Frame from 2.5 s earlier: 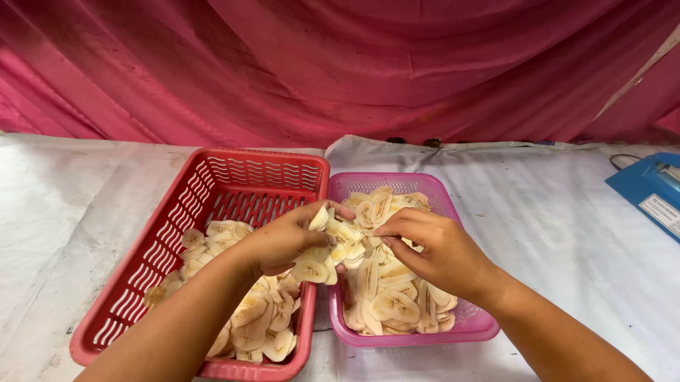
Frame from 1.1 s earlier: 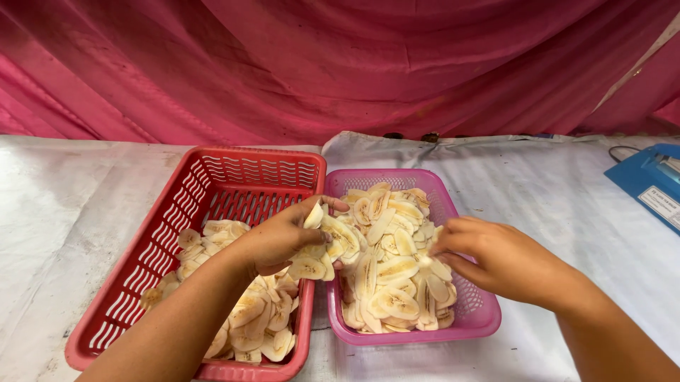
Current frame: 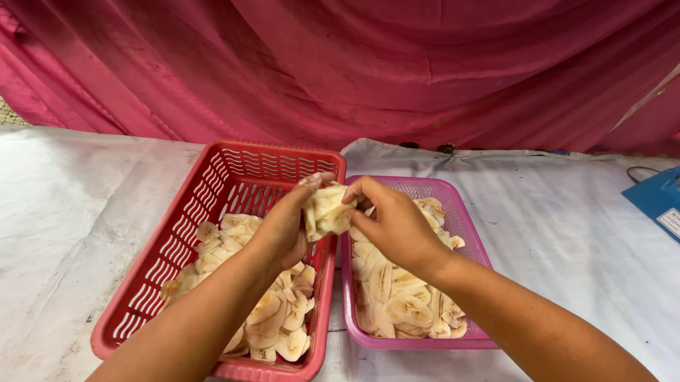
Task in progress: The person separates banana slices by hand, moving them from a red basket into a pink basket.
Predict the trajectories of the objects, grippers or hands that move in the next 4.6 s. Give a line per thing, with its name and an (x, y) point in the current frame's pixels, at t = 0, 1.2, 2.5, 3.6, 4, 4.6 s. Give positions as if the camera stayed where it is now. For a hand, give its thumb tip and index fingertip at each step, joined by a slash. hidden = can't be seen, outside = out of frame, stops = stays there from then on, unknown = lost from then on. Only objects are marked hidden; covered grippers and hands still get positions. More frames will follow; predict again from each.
handful of banana slices: (326, 210) (340, 207) (354, 236) (351, 234) (353, 234) (355, 227)
left hand: (316, 181)/(334, 175) (335, 192)/(351, 190) (360, 229)/(370, 223) (351, 243)/(367, 225) (357, 240)/(369, 224) (361, 248)/(369, 223)
right hand: (347, 215)/(348, 203) (370, 210)/(367, 200) (434, 223)/(430, 217) (373, 242)/(379, 230) (380, 233)/(374, 218) (398, 207)/(388, 198)

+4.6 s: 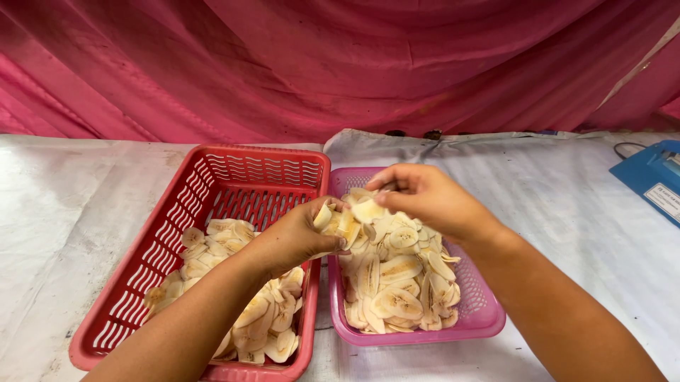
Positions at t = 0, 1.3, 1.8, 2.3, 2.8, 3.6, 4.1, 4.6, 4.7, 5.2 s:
handful of banana slices: (337, 223) (322, 209) (319, 206) (290, 179) (312, 193) (321, 212) (329, 209) (324, 218) (325, 221) (328, 224)
banana slice: hidden (339, 208) (351, 216) (369, 227) (386, 245) hidden hidden hidden hidden hidden
left hand: (344, 244)/(352, 217) (332, 215)/(334, 194) (334, 210)/(339, 200) (289, 186)/(294, 165) (301, 208)/(319, 167) (320, 225)/(338, 179) (319, 220)/(336, 178) (320, 216)/(341, 187) (321, 218)/(343, 191) (325, 221)/(349, 191)
right hand: (379, 200)/(369, 191) (350, 220)/(346, 201) (363, 213)/(348, 194) (371, 224)/(356, 214) (390, 244)/(382, 234) (347, 223)/(338, 206) (367, 195)/(358, 189) (343, 219)/(331, 199) (341, 219)/(332, 202) (356, 231)/(351, 222)

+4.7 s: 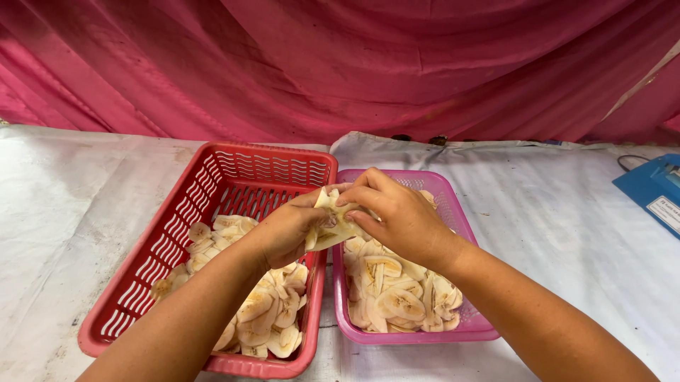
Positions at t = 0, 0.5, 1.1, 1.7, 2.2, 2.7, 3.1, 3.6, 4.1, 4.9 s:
handful of banana slices: (331, 220) (335, 223) (330, 220) (332, 210) (331, 207) (327, 205) (323, 207) (320, 200) (318, 191) (316, 189)
left hand: (327, 217)/(350, 192) (331, 220)/(356, 191) (346, 204)/(357, 184) (325, 196)/(349, 177) (323, 192)/(345, 174) (319, 191)/(341, 173) (318, 188)/(340, 169) (313, 173)/(328, 161) (318, 185)/(320, 157) (309, 204)/(320, 152)
right hand: (348, 218)/(340, 201) (363, 230)/(358, 222) (353, 213)/(360, 210) (375, 234)/(374, 227) (407, 218)/(403, 215) (389, 193)/(387, 181) (347, 206)/(350, 198) (359, 205)/(363, 204) (367, 206)/(361, 192) (390, 187)/(387, 181)

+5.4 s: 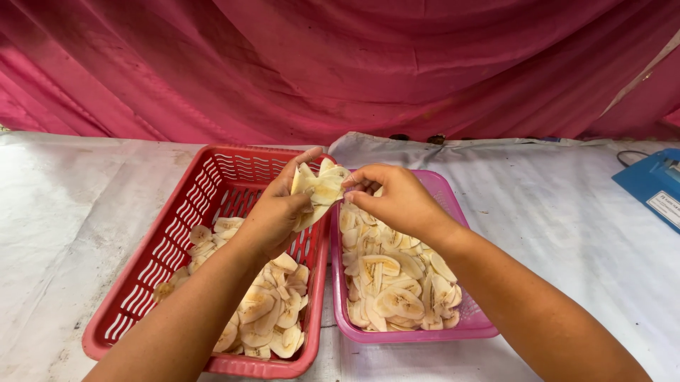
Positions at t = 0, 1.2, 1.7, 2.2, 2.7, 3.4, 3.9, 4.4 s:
handful of banana slices: (319, 191) (321, 196) (328, 200) (340, 216) (334, 220) (336, 216) (338, 223) (342, 229)
banana slice: hidden (331, 199) (428, 311) hidden hidden hidden hidden hidden
left hand: (311, 206)/(320, 151) (315, 208)/(324, 155) (317, 216)/(332, 162) (329, 232)/(352, 177) (328, 235)/(355, 179) (328, 231)/(351, 177) (331, 236)/(357, 183) (341, 237)/(363, 191)
right hand: (352, 197)/(346, 187) (343, 205)/(347, 204) (436, 293)/(427, 289) (392, 235)/(392, 217) (353, 233)/(362, 221) (425, 243)/(424, 242) (435, 252)/(420, 234) (370, 221)/(367, 218)

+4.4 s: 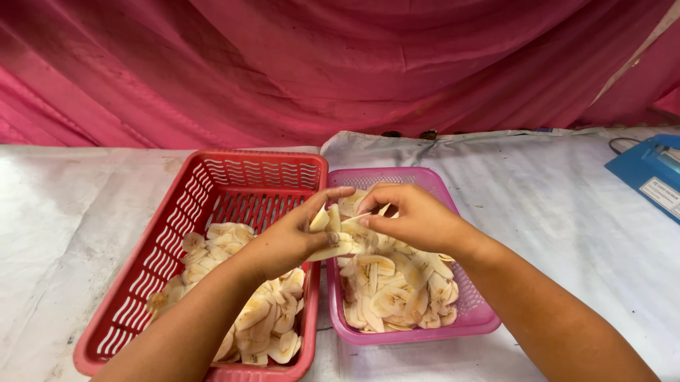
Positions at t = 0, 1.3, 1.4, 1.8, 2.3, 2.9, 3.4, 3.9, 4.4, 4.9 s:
handful of banana slices: (335, 231) (310, 208) (312, 209) (319, 213) (307, 212) (309, 212) (313, 203) (300, 194) (310, 202) (299, 213)
banana slice: hidden hidden hidden hidden hidden hidden (333, 205) (357, 197) hidden hidden
banana slice: hidden hidden hidden hidden hidden hidden hidden (313, 180) (329, 189) (354, 188)
left hand: (334, 240)/(354, 191) (326, 212)/(332, 187) (326, 212)/(329, 187) (334, 211)/(336, 185) (304, 192)/(319, 179) (296, 186)/(327, 160) (316, 200)/(322, 197) (301, 184)/(311, 182) (317, 195)/(324, 191) (311, 190)/(325, 184)
right hand: (362, 222)/(360, 218) (397, 181)/(388, 183) (410, 193)/(401, 198) (381, 237)/(388, 214) (385, 197)/(384, 200) (339, 220)/(345, 202) (342, 207)/(348, 204) (380, 193)/(378, 190) (391, 184)/(393, 165) (367, 199)/(364, 189)

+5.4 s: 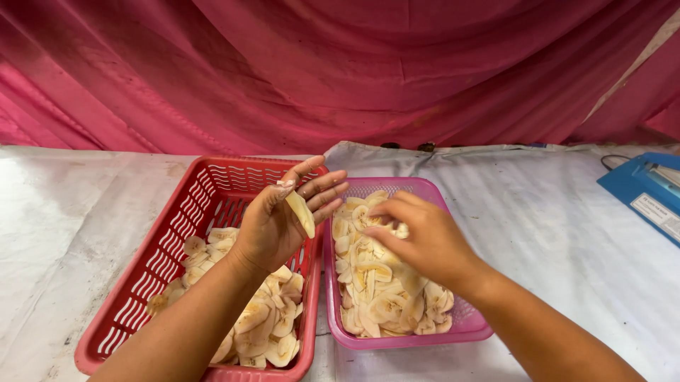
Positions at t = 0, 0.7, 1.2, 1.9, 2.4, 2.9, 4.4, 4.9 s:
handful of banana slices: (300, 210) (342, 203) (346, 207) (351, 206) hidden hidden hidden hidden
left hand: (289, 182)/(322, 157) (334, 206)/(332, 182) (350, 225)/(333, 205) (322, 201)/(322, 198) (334, 214)/(332, 208) (394, 257)/(383, 240) (227, 271)/(232, 242) (226, 271)/(233, 250)
right hand: (365, 236)/(372, 218) (364, 197)/(362, 196) (356, 200)/(354, 195) (379, 211)/(375, 205) (435, 255)/(434, 229) (427, 277)/(419, 269) (486, 309)/(406, 229) (492, 205)/(457, 155)

